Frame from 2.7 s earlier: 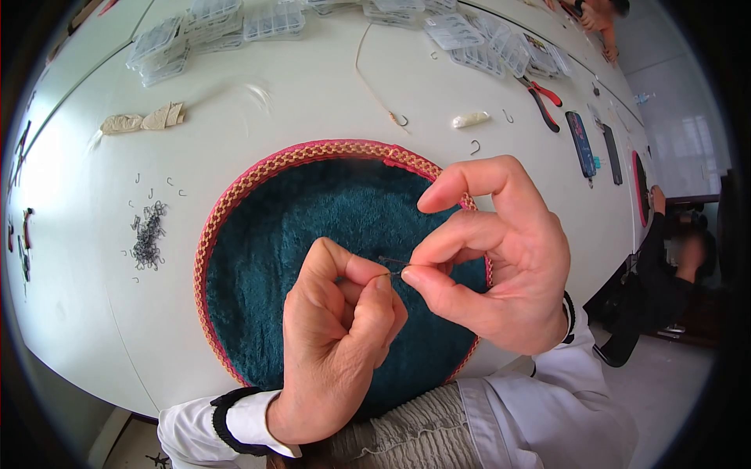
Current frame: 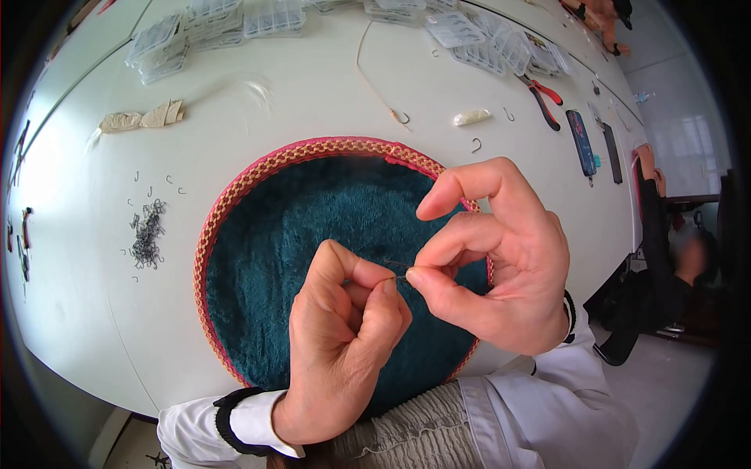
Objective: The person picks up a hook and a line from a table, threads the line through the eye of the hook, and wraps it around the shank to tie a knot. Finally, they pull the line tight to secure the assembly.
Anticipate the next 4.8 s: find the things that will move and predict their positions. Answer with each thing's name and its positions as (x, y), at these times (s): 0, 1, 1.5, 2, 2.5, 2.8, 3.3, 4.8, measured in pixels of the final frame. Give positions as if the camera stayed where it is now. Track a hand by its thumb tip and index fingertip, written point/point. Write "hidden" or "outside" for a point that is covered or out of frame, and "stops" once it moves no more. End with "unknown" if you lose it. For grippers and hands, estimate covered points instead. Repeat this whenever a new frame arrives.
right hand: (418, 275)/(433, 203) (417, 275)/(434, 208) (420, 274)/(433, 215) (419, 281)/(431, 217) (418, 281)/(435, 219) (417, 283)/(431, 228) (417, 275)/(426, 232) (421, 278)/(432, 239)

